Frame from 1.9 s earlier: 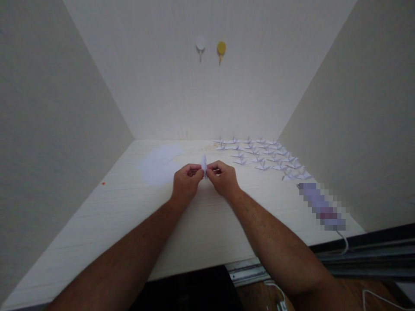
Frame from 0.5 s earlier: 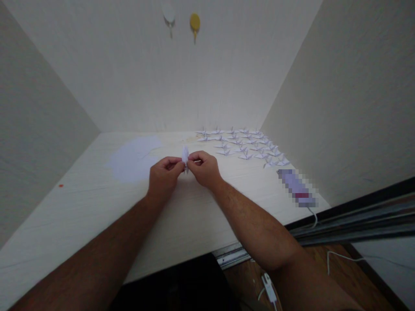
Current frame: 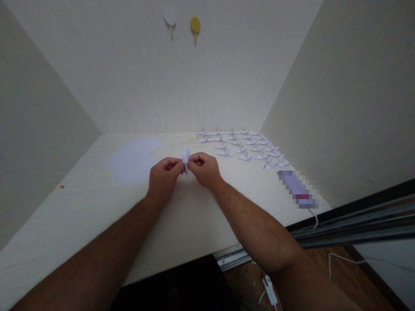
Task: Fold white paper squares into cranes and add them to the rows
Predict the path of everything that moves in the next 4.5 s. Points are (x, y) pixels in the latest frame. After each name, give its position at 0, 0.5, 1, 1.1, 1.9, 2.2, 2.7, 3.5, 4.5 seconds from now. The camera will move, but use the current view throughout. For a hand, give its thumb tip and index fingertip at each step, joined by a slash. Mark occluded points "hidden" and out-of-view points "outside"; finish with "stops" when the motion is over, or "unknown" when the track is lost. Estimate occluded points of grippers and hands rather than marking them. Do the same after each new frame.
white folded paper crane: (186, 161) (187, 161) (186, 162) (187, 162) (185, 163) (185, 163) (185, 164) (185, 164) (185, 169)
left hand: (185, 164)/(183, 163) (185, 165)/(184, 164) (184, 165)/(181, 160) (184, 165)/(182, 160) (185, 165)/(184, 164) (187, 166)/(185, 165) (186, 165)/(184, 166) (185, 164)/(184, 168) (188, 167)/(184, 172)

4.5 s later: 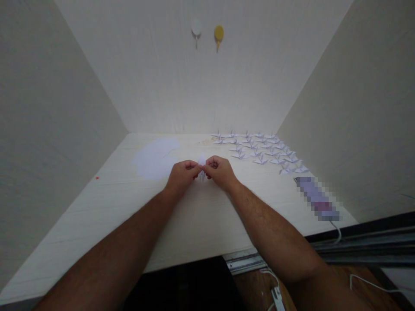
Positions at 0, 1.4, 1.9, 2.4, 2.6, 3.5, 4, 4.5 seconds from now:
left hand: (204, 166)/(200, 171) (202, 168)/(198, 165) (202, 171)/(199, 166) (203, 168)/(197, 163) (203, 168)/(198, 161) (203, 168)/(201, 164) (201, 170)/(199, 166) (202, 168)/(199, 167)

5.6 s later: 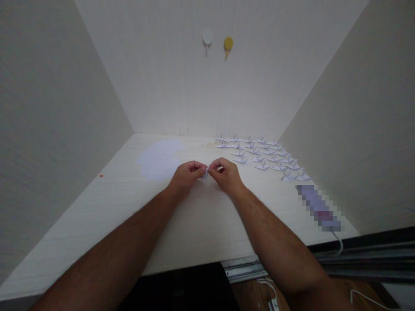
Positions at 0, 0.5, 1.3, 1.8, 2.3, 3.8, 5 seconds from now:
right hand: (209, 169)/(211, 170) (204, 171)/(209, 170) (207, 169)/(207, 162) (207, 168)/(210, 168) (208, 171)/(210, 171) (208, 174)/(203, 173) (208, 174)/(205, 174)

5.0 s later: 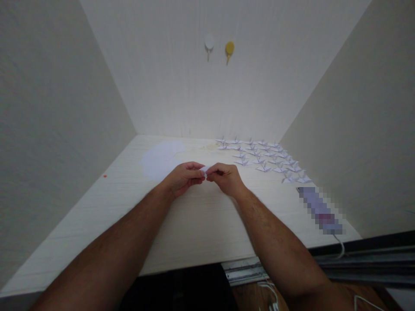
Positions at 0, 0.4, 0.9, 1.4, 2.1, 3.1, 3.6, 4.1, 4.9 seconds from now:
right hand: (209, 175)/(206, 175) (208, 174)/(207, 173) (206, 170)/(209, 169) (207, 170)/(209, 171) (210, 168)/(211, 173) (211, 168)/(212, 167) (209, 171)/(210, 164) (209, 171)/(210, 173) (208, 171)/(213, 161)

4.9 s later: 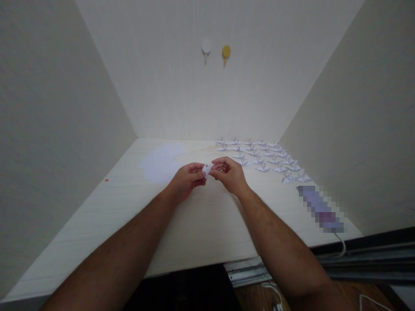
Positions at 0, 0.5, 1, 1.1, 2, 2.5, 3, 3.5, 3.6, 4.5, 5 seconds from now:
left hand: (208, 174)/(206, 169) (208, 174)/(203, 174) (209, 173)/(206, 175) (209, 173)/(206, 175) (210, 172)/(206, 175) (210, 176)/(207, 179) (210, 177)/(205, 179) (209, 176)/(207, 178) (209, 176)/(206, 178) (211, 177)/(205, 175) (213, 175)/(207, 173)
right hand: (208, 172)/(213, 163) (210, 173)/(213, 164) (210, 171)/(212, 168) (210, 171)/(212, 168) (211, 172)/(211, 168) (209, 177)/(214, 172) (207, 175)/(213, 174) stops

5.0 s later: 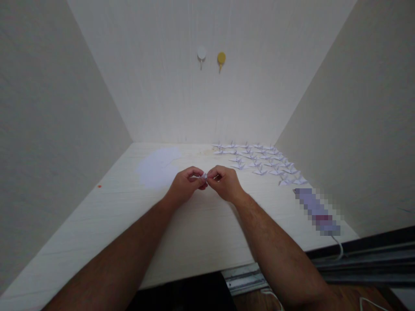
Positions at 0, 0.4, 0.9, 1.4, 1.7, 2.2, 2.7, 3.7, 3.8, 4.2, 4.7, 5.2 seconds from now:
left hand: (209, 179)/(204, 177) (206, 177)/(204, 176) (206, 177)/(204, 178) (206, 177)/(203, 179) (206, 176)/(203, 179) (204, 174)/(201, 176) (205, 176)/(202, 177) (203, 172)/(203, 173) (202, 171)/(201, 174) (202, 173)/(202, 175) (195, 170)/(194, 171) (203, 178)/(204, 176)

